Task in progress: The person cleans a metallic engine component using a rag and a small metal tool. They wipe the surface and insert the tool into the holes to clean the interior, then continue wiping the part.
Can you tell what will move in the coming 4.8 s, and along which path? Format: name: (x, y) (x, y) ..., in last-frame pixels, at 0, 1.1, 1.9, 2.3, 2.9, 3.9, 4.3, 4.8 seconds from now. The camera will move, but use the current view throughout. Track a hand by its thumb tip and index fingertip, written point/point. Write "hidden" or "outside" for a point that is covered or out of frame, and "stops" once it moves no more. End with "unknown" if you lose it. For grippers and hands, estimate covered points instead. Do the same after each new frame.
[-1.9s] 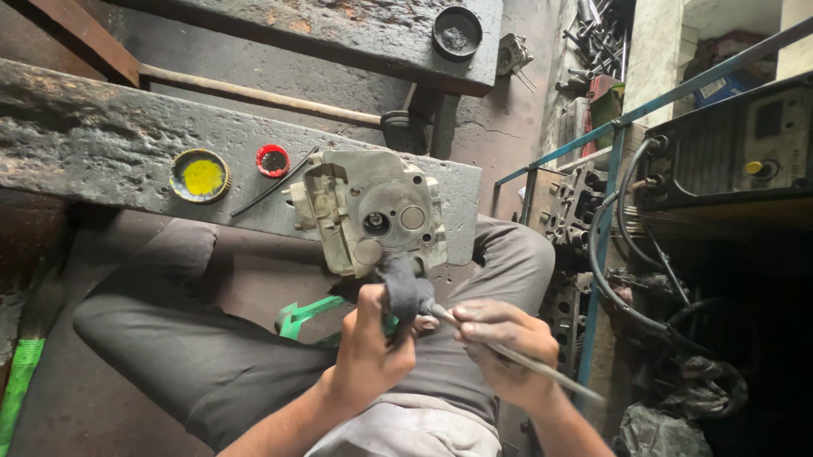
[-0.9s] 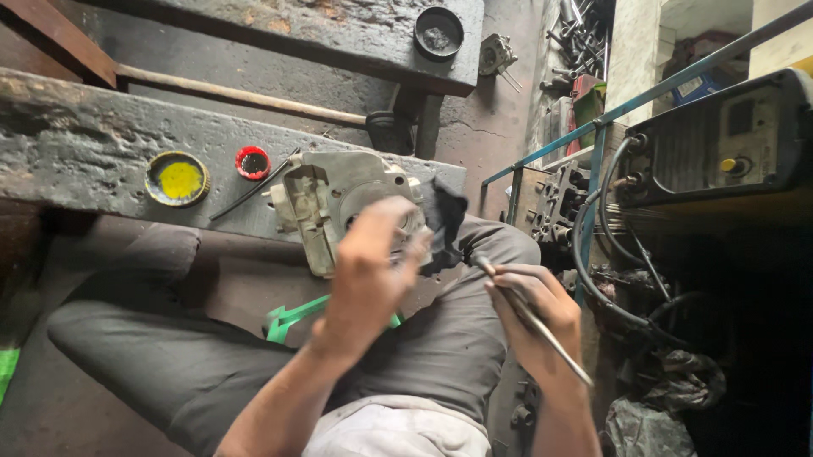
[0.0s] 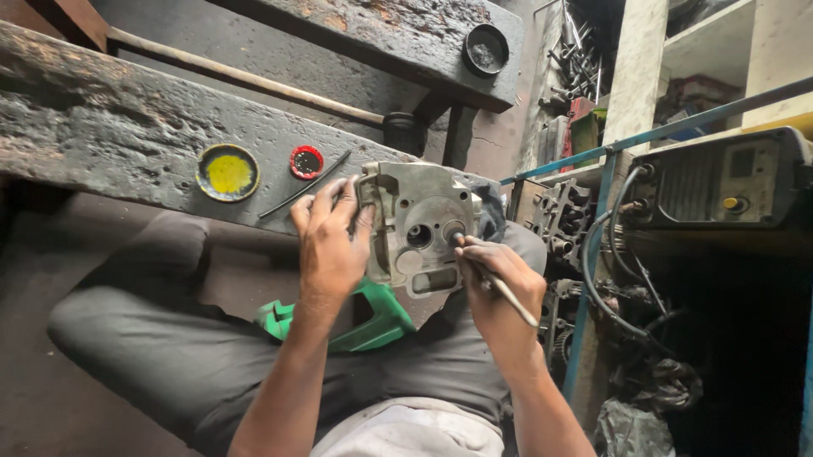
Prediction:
thin rod tool with round metal tip: (497, 282) (511, 283) (505, 279) (502, 283) (506, 272) (522, 282) (506, 258) (517, 274)
left hand: (371, 213)/(355, 178) (372, 216)/(355, 180) (369, 212)/(351, 176) (373, 215)/(354, 180) (407, 240)/(362, 195) (585, 450)/(600, 328) (583, 381)/(599, 270) (312, 252)/(311, 210)
right hand: (460, 254)/(465, 248) (484, 258)/(492, 251) (475, 252)/(487, 245) (472, 257)/(484, 249) (481, 281)/(511, 231) (606, 283)/(603, 234) (614, 259)/(634, 201) (516, 323)/(556, 287)

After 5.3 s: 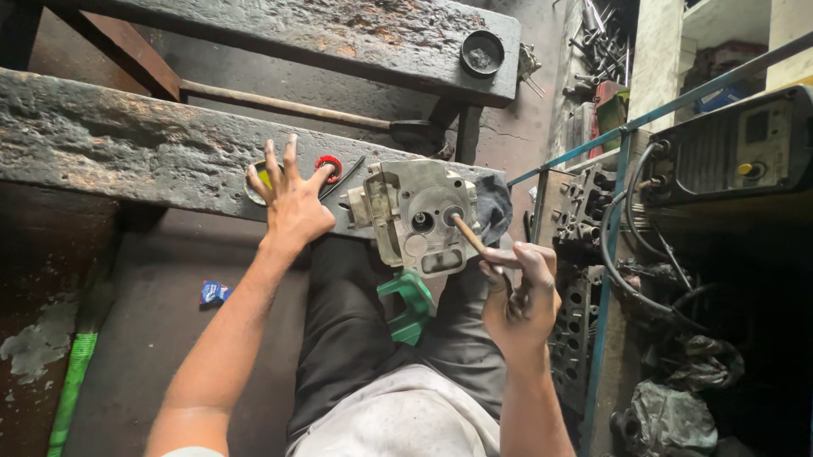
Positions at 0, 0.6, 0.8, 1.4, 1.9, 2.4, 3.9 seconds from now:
thin rod tool with round metal tip: (478, 245) (477, 242) (476, 243) (492, 253) (485, 254) stops
left hand: (318, 207)/(331, 174) (318, 209)/(334, 163) (371, 251)/(394, 207) (442, 260)/(441, 221) (494, 320)/(509, 288) (528, 282)/(529, 257) (488, 268)/(493, 259)
right hand: (486, 263)/(518, 246) (483, 259)/(512, 243) (485, 253)/(511, 240) (504, 265)/(519, 264) (478, 260)/(501, 255) (480, 261)/(500, 254) outside

